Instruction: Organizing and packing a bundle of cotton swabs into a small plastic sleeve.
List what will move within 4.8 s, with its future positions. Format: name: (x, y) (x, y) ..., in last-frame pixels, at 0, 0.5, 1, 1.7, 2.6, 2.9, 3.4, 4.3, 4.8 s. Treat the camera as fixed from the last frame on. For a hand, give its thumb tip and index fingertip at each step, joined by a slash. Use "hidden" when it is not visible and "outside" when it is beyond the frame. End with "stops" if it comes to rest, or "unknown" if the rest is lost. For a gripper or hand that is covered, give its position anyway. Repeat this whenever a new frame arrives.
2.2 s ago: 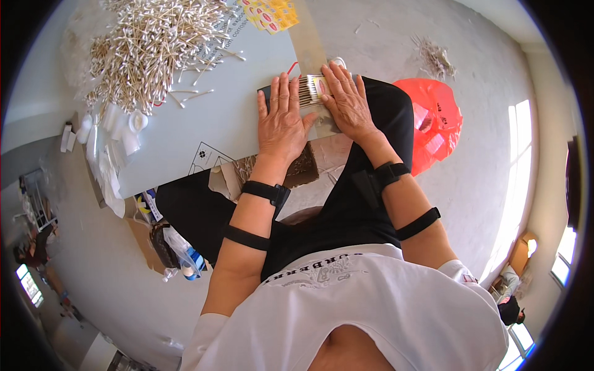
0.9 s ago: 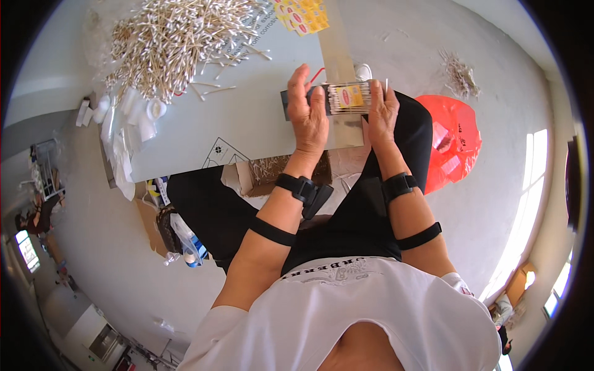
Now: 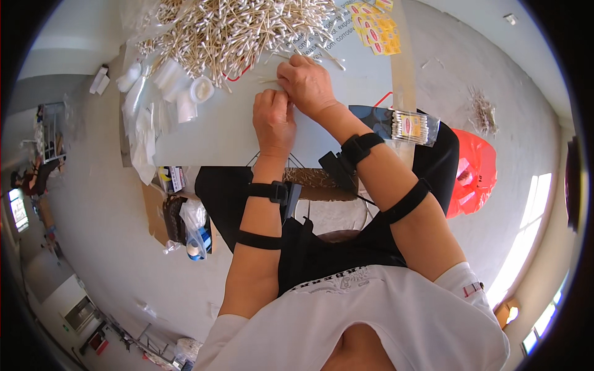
row of cotton swabs: (270, 82) (326, 105) (349, 105) (350, 106) (348, 110) (347, 114) (344, 119) stops
left hand: (290, 104)/(288, 97) (322, 114)/(325, 109) (335, 111)/(336, 107) (350, 122)/(335, 85) (351, 127)/(333, 90) (357, 132)/(343, 96) (287, 81)/(277, 53) (294, 64)/(303, 55) (313, 75)/(313, 73)
right hand: (283, 78)/(288, 77) (330, 97)/(334, 94) (356, 70)/(360, 70) (357, 94)/(357, 92) (361, 100)/(360, 96) (354, 108)/(355, 108) (304, 65)/(313, 51) (336, 90)/(343, 86) (341, 98)/(348, 92)

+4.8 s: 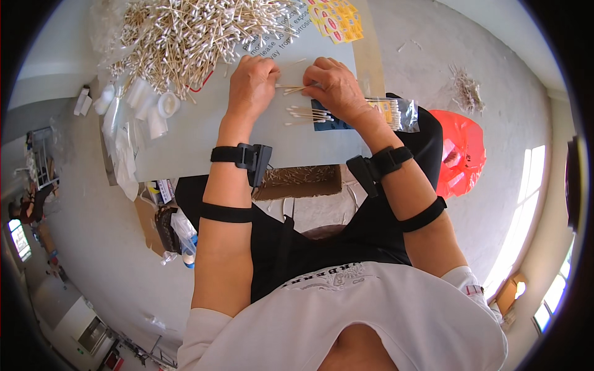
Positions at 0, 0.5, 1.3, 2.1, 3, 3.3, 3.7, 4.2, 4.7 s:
left hand: (275, 73)/(275, 72) (258, 70)/(257, 67) (289, 86)/(292, 85) (310, 111)/(303, 88) (277, 58)/(264, 34) (290, 78)/(300, 59) (291, 66)/(291, 64) (283, 84)/(283, 82) (289, 96)/(290, 95)
right hand: (305, 93)/(312, 86) (310, 98)/(313, 94) (318, 99)/(318, 91) (316, 104)/(316, 86) (312, 55)/(314, 59) (313, 73)/(314, 72) (307, 72)/(312, 70) (312, 75)/(318, 73) (315, 90)/(316, 85)

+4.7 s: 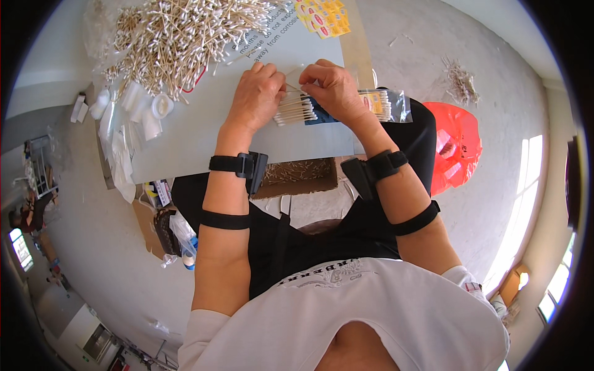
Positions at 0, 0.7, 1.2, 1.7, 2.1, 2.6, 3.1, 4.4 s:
left hand: (279, 92)/(281, 91) (270, 89)/(271, 86) (277, 151)/(273, 150) (305, 136)/(287, 98) unknown
right hand: (305, 85)/(306, 81) (305, 76)/(306, 76) (299, 84)/(300, 82) (318, 114)/(319, 110) (315, 116)/(317, 114) (315, 118)/(315, 112) (315, 116)/(315, 107) (312, 103)/(312, 101)

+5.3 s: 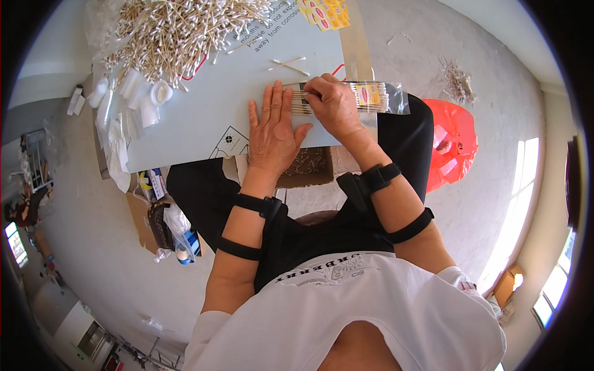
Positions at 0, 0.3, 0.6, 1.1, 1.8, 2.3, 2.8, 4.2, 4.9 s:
right hand: (309, 95)/(310, 89) (311, 89)/(311, 85) (312, 76)/(311, 74) (319, 110)/(319, 107) (315, 114)/(315, 109) (312, 104)/(312, 96) (310, 102)/(311, 94) (296, 60)/(301, 58) (303, 81)/(301, 79)

